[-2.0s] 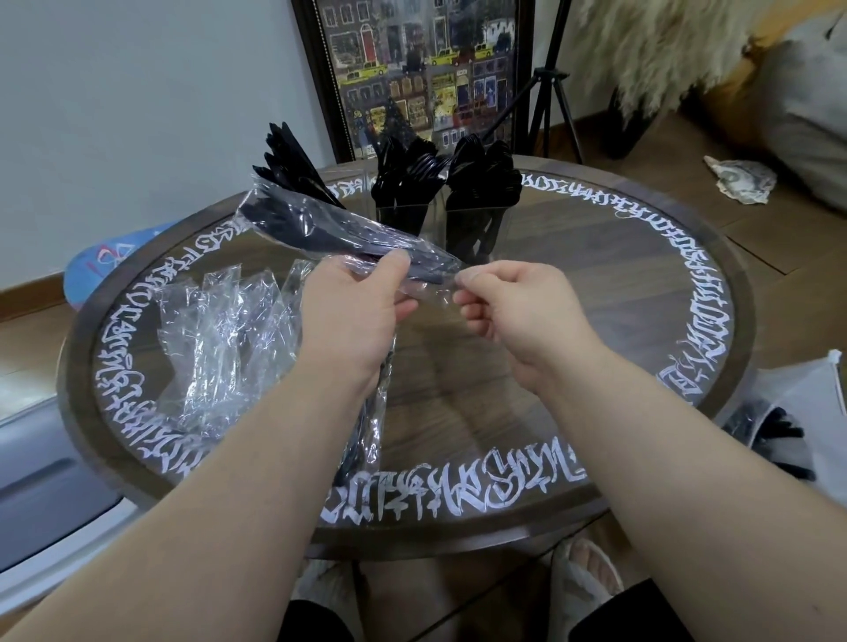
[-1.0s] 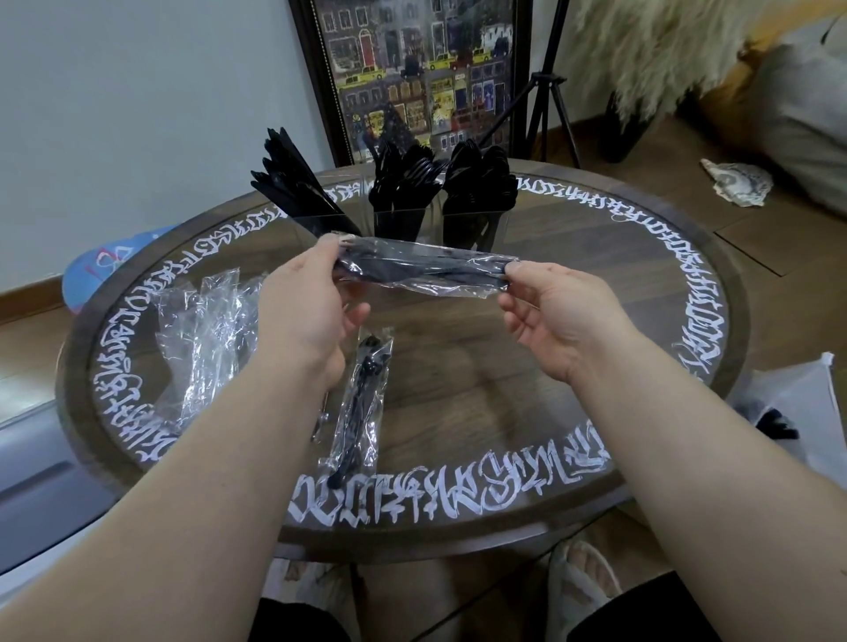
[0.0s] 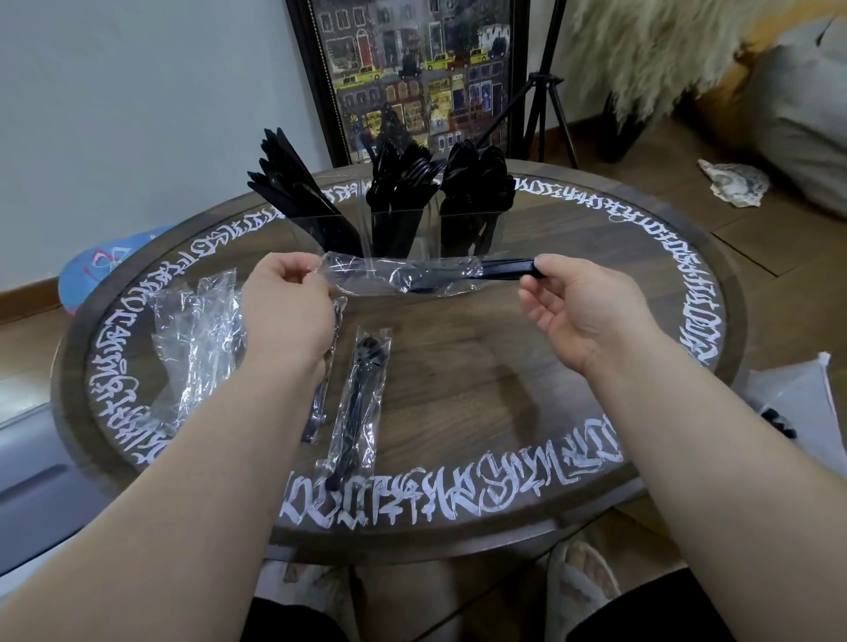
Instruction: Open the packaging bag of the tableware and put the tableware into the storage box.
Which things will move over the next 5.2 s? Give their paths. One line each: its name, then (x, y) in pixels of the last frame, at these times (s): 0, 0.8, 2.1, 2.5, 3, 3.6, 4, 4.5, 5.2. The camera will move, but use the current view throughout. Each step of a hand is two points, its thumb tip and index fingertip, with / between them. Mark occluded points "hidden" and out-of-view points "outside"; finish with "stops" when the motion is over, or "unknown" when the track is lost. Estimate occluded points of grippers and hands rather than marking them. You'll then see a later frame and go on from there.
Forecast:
black plastic knife: (463, 271) (388, 287) (373, 294) (393, 312) (399, 310) (289, 94) (338, 170) stops
black plastic fork: (466, 270) (392, 285) (382, 271) (403, 309) (427, 311) (413, 263) (430, 270) (432, 281) (405, 233)
black plastic spoon: (463, 274) (386, 292) (383, 277) (405, 312) (429, 304) (416, 257) (433, 265) (434, 276) (449, 247)
left hand: (317, 277)/(320, 259) (138, 283)/(183, 256) (351, 262)/(355, 263) (396, 266)/(406, 269) (377, 259)/(394, 263) (267, 62)/(283, 51) (333, 195)/(323, 170) (389, 218)/(393, 200) (388, 189)/(393, 187)
right hand: (530, 260)/(539, 259) (461, 273)/(468, 272) (446, 310)/(456, 303) (427, 316)/(432, 301) (442, 238)/(430, 238) (430, 203)/(419, 185) (443, 213)/(436, 197) (443, 223)/(437, 212) (470, 217)/(464, 207)

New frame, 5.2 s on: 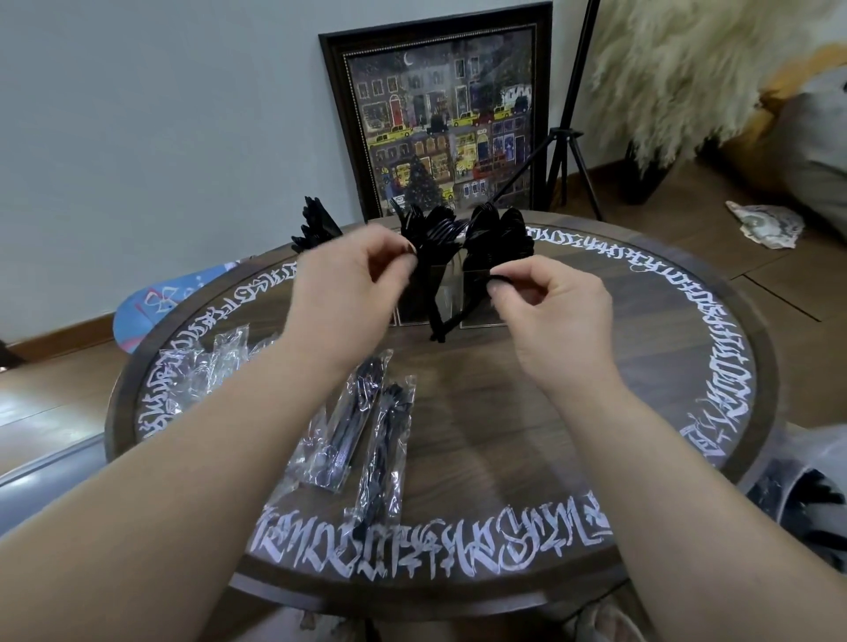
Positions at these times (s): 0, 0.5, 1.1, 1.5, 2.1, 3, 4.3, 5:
black plastic fork: (429, 294) (415, 234) hidden hidden hidden hidden hidden hidden
black plastic spoon: (470, 307) (481, 296) (530, 258) (550, 236) (512, 249) hidden hidden hidden
clear plastic wrapper: (384, 458) (384, 458) (384, 458) (384, 458) (384, 458) (384, 458) (422, 458) (478, 391)
black plastic knife: (381, 461) (381, 461) (381, 461) (381, 461) (381, 461) (381, 461) (420, 461) (484, 407)
black plastic fork: (383, 458) (383, 458) (383, 458) (383, 458) (383, 458) (383, 458) (420, 462) (484, 407)
black plastic spoon: (384, 458) (384, 458) (384, 458) (384, 458) (384, 458) (384, 458) (420, 462) (484, 407)
left hand: (414, 255)/(418, 254) (410, 194)/(413, 196) (428, 297)/(439, 272) (447, 320)/(457, 271) (446, 317)/(453, 267) (449, 318)/(454, 271) (404, 460)/(396, 404) (458, 369)/(459, 374)
right hand: (490, 279)/(483, 272) (511, 269)/(502, 256) (558, 253)/(548, 243) (594, 216)/(584, 203) (531, 229)/(522, 219) (507, 287)/(511, 266) (401, 432)/(430, 385) (472, 383)/(476, 370)

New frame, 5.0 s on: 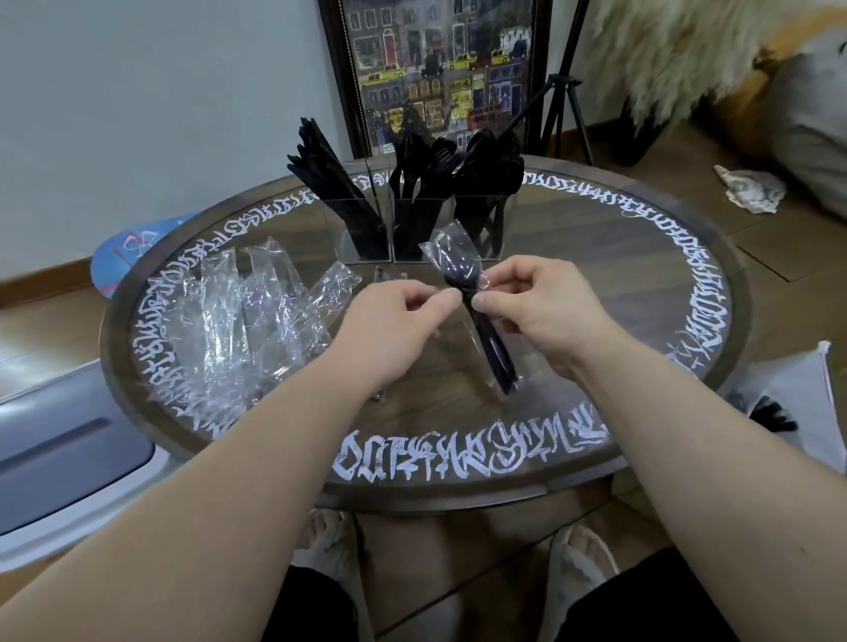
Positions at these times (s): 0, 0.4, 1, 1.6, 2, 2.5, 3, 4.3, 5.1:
clear plastic wrapper: (476, 307) (448, 255) (421, 257) (403, 247) (386, 232) (400, 233) (412, 230) (256, 197) (264, 261)
black plastic knife: (482, 322) (455, 267) (429, 251) (411, 239) (389, 223) (403, 223) (417, 225) (446, 263) (398, 244)
black plastic fork: (482, 322) (456, 267) (429, 253) (412, 241) (391, 226) (405, 226) (418, 229) (446, 264) (391, 250)
black plastic spoon: (482, 322) (454, 268) (428, 255) (410, 242) (388, 229) (402, 227) (417, 230) (443, 267) (393, 250)
left hand: (458, 286)/(458, 294) (445, 245)/(449, 251) (460, 266)/(464, 267) (446, 254)/(442, 265) (424, 236)/(417, 247) (439, 237)/(429, 244) (464, 248)/(459, 239) (303, 242)/(312, 223) (319, 252)/(322, 252)
right hand: (470, 303)/(475, 288) (498, 304)/(500, 304) (505, 289)/(496, 269) (487, 289)/(486, 291) (519, 246)/(522, 246) (492, 286)/(484, 300) (493, 269)/(491, 260) (512, 278)/(508, 270) (464, 271)/(461, 262)

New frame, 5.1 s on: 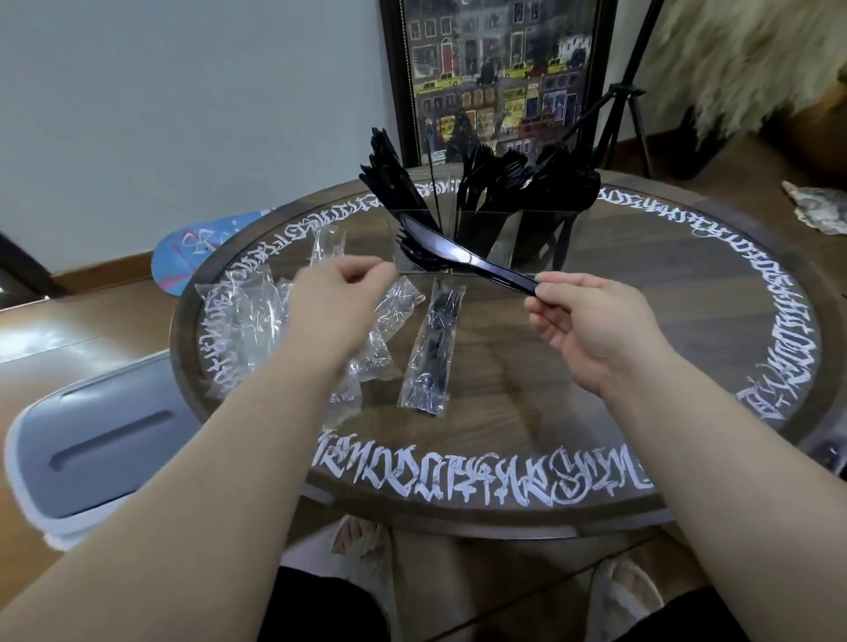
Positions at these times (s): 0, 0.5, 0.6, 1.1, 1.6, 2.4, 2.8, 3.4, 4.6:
black plastic knife: (470, 259) (486, 309) (498, 324) (501, 315) (409, 119) (446, 181) stops
black plastic fork: (466, 266) (492, 309) (510, 320) (551, 300) (524, 271) (523, 276) (521, 280) (533, 277) (489, 195)
black plastic spoon: (467, 266) (492, 309) (512, 317) (553, 296) (527, 267) (524, 272) (524, 276) (528, 283) (552, 261)
left hand: (390, 264)/(391, 263) (486, 269)/(491, 266) (509, 284)/(513, 280) (503, 276)/(523, 263) (384, 92)/(396, 87) (422, 181)/(412, 157) (434, 190)/(437, 149) (529, 217)/(530, 219) (497, 172)/(498, 166)
right hand: (535, 290)/(534, 280) (516, 319)/(525, 315) (532, 281)/(534, 266) (563, 257)/(560, 255) (544, 224)/(536, 216) (535, 233)/(532, 221) (534, 235)/(534, 224) (541, 238)/(548, 240) (587, 229)/(572, 218)

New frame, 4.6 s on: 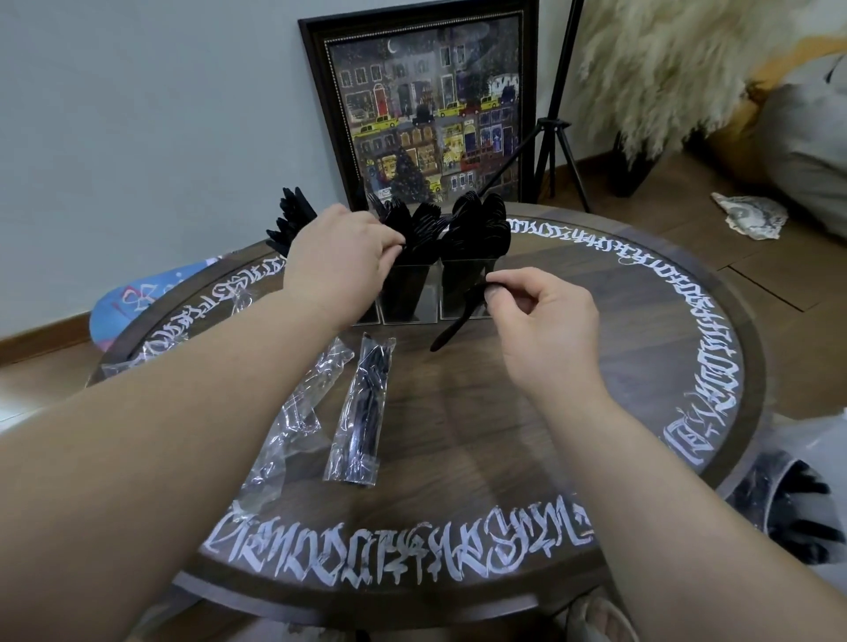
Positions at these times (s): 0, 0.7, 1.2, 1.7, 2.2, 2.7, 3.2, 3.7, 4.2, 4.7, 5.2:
black plastic spoon: (463, 318) (584, 213) (492, 183) (486, 229) hidden hidden hidden hidden hidden hidden hidden
clear plastic wrapper: (361, 410) (361, 410) (361, 410) (361, 410) (361, 410) (377, 437) (417, 415) (390, 377) (360, 371) (350, 343) (349, 345)
black plastic cutlery set: (364, 410) (364, 410) (364, 410) (364, 410) (364, 410) (380, 435) (420, 412) (396, 376) (365, 365) (353, 346) (356, 347)
left hand: (403, 231)/(409, 221) (424, 306)/(435, 270) (432, 312)/(441, 268) (429, 313)/(440, 269) (382, 347)/(383, 296) (355, 453)/(383, 413) (408, 414)/(417, 390) (430, 378)/(423, 380) (390, 350)/(389, 359) (401, 334)/(390, 338) (403, 333)/(389, 334)
right hand: (493, 283)/(477, 274) (662, 167)/(653, 147) (519, 133)/(502, 130) (512, 205)/(489, 202) (524, 282)/(500, 250) (436, 446)/(435, 421) (450, 417)/(441, 414) (454, 396)/(450, 400) (452, 386)/(450, 395) (465, 373)/(466, 364) (462, 366)/(446, 374)

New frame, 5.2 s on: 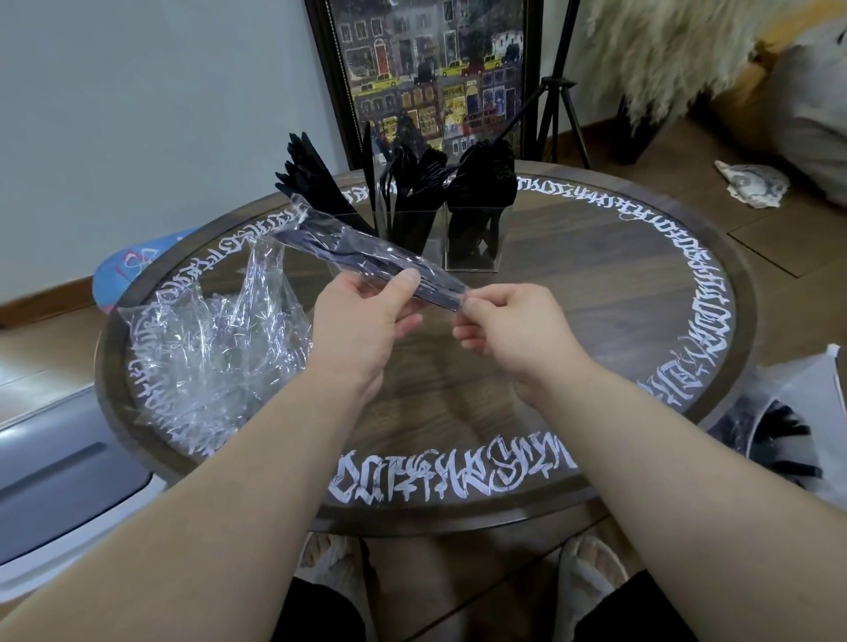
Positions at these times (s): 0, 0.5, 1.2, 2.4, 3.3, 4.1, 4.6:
clear plastic wrapper: (367, 255) (387, 267) (419, 286) (432, 280) (263, 262) (261, 286) (261, 286)
black plastic cutlery set: (372, 262) (392, 273) (425, 285) (441, 280) (441, 279) (390, 277) (427, 284)
left hand: (411, 270)/(397, 273) (418, 268)/(406, 276) (341, 271)/(351, 270) (349, 266)/(355, 272) (260, 272)/(256, 266) (395, 264)/(412, 273) (436, 289)/(446, 299)
right hand: (467, 304)/(452, 308) (473, 291)/(473, 286) (492, 287)/(496, 288) (515, 272)/(519, 275) (513, 281)/(516, 282) (432, 333)/(437, 333) (456, 269)/(467, 283)

